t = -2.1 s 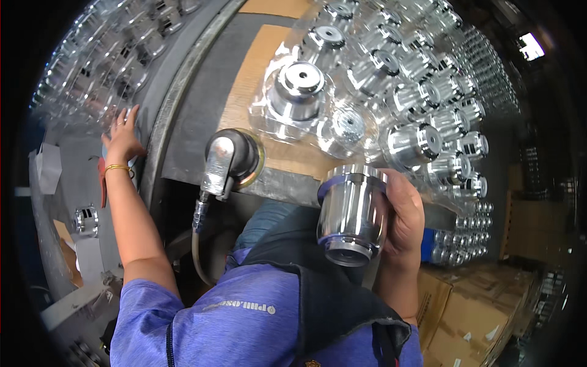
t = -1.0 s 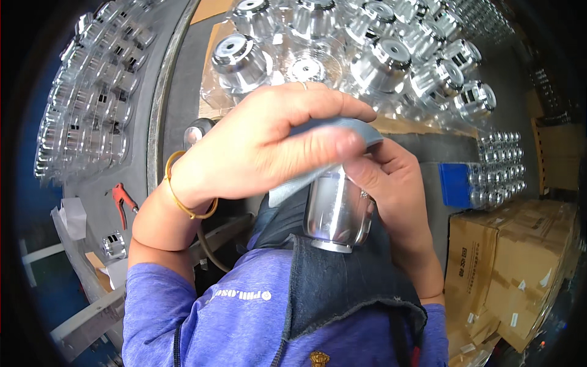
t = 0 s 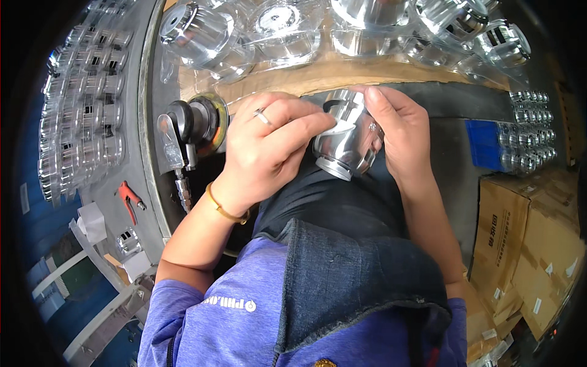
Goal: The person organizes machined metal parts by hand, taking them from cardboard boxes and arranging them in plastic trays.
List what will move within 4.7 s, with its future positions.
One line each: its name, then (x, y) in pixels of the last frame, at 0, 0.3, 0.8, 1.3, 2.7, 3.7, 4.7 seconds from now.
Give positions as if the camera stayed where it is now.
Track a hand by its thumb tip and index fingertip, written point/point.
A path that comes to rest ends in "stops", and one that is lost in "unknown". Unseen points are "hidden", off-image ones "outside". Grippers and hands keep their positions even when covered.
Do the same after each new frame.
shiny machined metal cup: (349, 135) (352, 129) (351, 127) (345, 124) (342, 131) (335, 119) (344, 132)
left hand: (304, 129)/(326, 117) (321, 115)/(339, 102) (333, 101)/(345, 93) (335, 92)/(346, 82) (350, 101)/(358, 90) (313, 95)/(321, 88) (346, 104)/(359, 97)
right hand: (369, 90)/(351, 94) (372, 78)/(351, 84) (367, 69)/(341, 85) (362, 62)/(336, 83) (380, 53)/(328, 93) (401, 46)/(324, 80) (394, 52)/(324, 91)

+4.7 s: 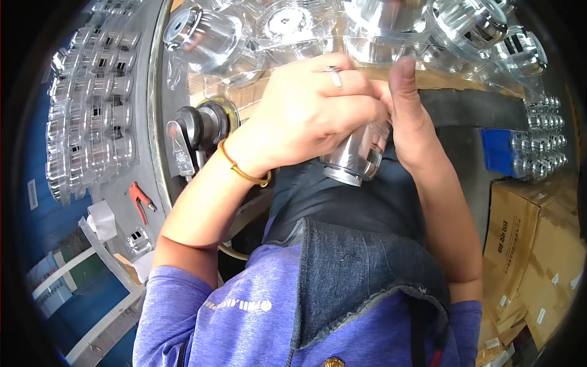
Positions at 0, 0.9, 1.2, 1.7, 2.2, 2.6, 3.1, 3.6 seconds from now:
shiny machined metal cup: (358, 145) (349, 158) (355, 139) (362, 141) (420, 153) (422, 143) (393, 112) (385, 90)
light blue sandpaper disc: hidden hidden (341, 113) (330, 113) (328, 100) (303, 96) (89, 163) (113, 196)
left hand: (360, 115)/(374, 109) (361, 134)/(380, 130) (338, 111)/(341, 104) (322, 119)/(323, 110) (318, 113)/(336, 78) (277, 124)/(281, 96) (96, 174)/(90, 168) (93, 118)/(86, 101)
right hand: (411, 63)/(336, 99) (415, 66)/(329, 103) (434, 71)/(346, 96) (441, 78)/(356, 95) (511, 118)/(455, 87) (514, 112)/(459, 80) (496, 72)/(431, 34) (510, 75)/(436, 20)

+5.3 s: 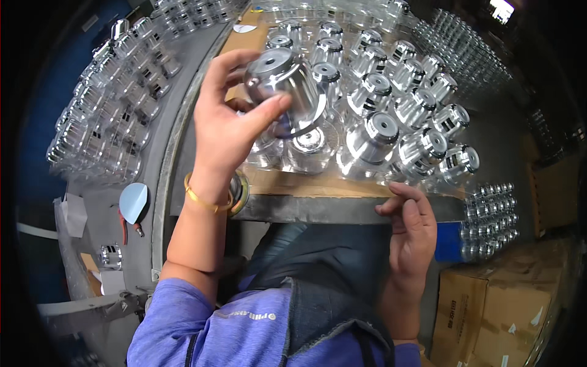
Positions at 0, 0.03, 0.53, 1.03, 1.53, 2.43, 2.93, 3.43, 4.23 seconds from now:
shiny machined metal cup: (284, 90) (289, 87) (358, 90) (345, 100) (375, 188) (409, 234) (418, 227) (430, 208) (366, 190)
left hand: (294, 111)/(268, 67) (289, 94)/(268, 59) (353, 121)/(365, 70) (331, 90)/(320, 37) (336, 123)/(354, 107) (366, 215)/(372, 156) (381, 206)/(397, 191) (395, 230)/(399, 177) (358, 222)/(359, 128)
right hand: (405, 200)/(390, 180) (409, 199)/(395, 181) (397, 186)/(387, 174) (400, 193)/(387, 179) (414, 220)/(408, 207) (456, 207)/(409, 187) (461, 211)/(425, 189) (449, 216)/(431, 191) (391, 251)/(373, 191)

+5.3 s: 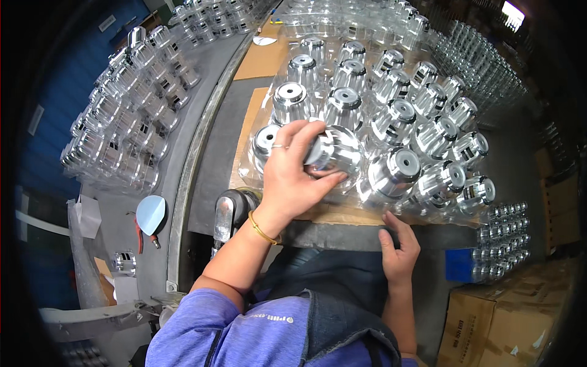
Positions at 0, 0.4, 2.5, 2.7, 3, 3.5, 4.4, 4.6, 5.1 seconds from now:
shiny machined metal cup: (343, 107) (343, 107) (343, 107) (343, 107) (343, 107) (343, 107) (347, 101) (425, 111) (488, 283)
left hand: (334, 171)/(320, 119) (355, 169)/(346, 130) unknown
right hand: (382, 232)/(389, 215) (395, 232)/(398, 223) (400, 234)/(401, 226) (395, 229)/(395, 221) (393, 237)/(394, 228) (394, 233)/(394, 224) (391, 236)/(391, 228) (416, 234)/(416, 222) (499, 337)/(500, 259)

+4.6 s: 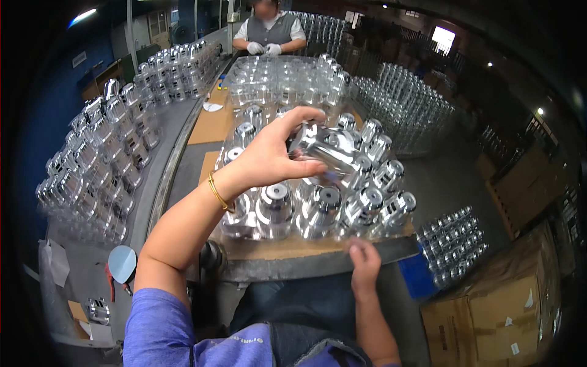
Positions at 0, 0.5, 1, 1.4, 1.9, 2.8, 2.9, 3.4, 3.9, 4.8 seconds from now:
shiny machined metal cup: (327, 153) (382, 232) (376, 246) (369, 245) (356, 245) (354, 247) (364, 259) (378, 268) (378, 270) (364, 272)
left hand: (321, 171)/(322, 120) (374, 261)/(381, 173) (333, 185)/(381, 178) (368, 242)/(367, 184) (338, 243)/(362, 195) (352, 266)/(349, 223) (360, 290)/(365, 265) (369, 303)/(377, 258) (360, 260)/(369, 227) (359, 313)/(372, 275)
right hand: (354, 249)/(352, 241) (422, 268)/(399, 225) (367, 294)/(374, 254) (379, 291)/(376, 257) (356, 287)/(363, 259) (386, 268)/(373, 247) (400, 266)/(378, 246) (411, 275)/(407, 243) (399, 298)/(411, 251) (414, 272)/(373, 238)

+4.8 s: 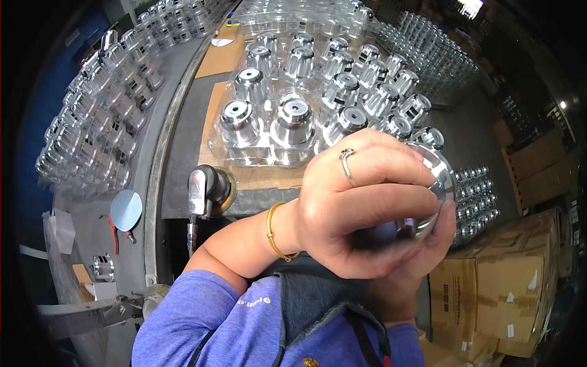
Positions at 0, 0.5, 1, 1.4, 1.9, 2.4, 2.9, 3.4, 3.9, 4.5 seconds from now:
shiny machined metal cup: (408, 195) (410, 222) (444, 185) (425, 168) (409, 158) (427, 190) (426, 191) (432, 170) (419, 169) (404, 168)
left hand: (406, 248)/(423, 196) (374, 129)/(420, 124) (392, 259)/(440, 117) (396, 230)/(418, 120) (381, 187)/(390, 98) (389, 247)/(416, 131) (397, 226)/(410, 144) (394, 199)/(412, 150) (394, 199)/(411, 146) (388, 168)/(391, 141)
right hand: (460, 207)/(410, 161) (367, 245)/(407, 206) (408, 213)/(453, 181) (386, 202)/(399, 200) (387, 199)/(452, 162) (396, 208)/(427, 167) (402, 221)/(425, 160) (461, 189)/(421, 143) (446, 182)/(407, 148) (435, 179)/(391, 144)

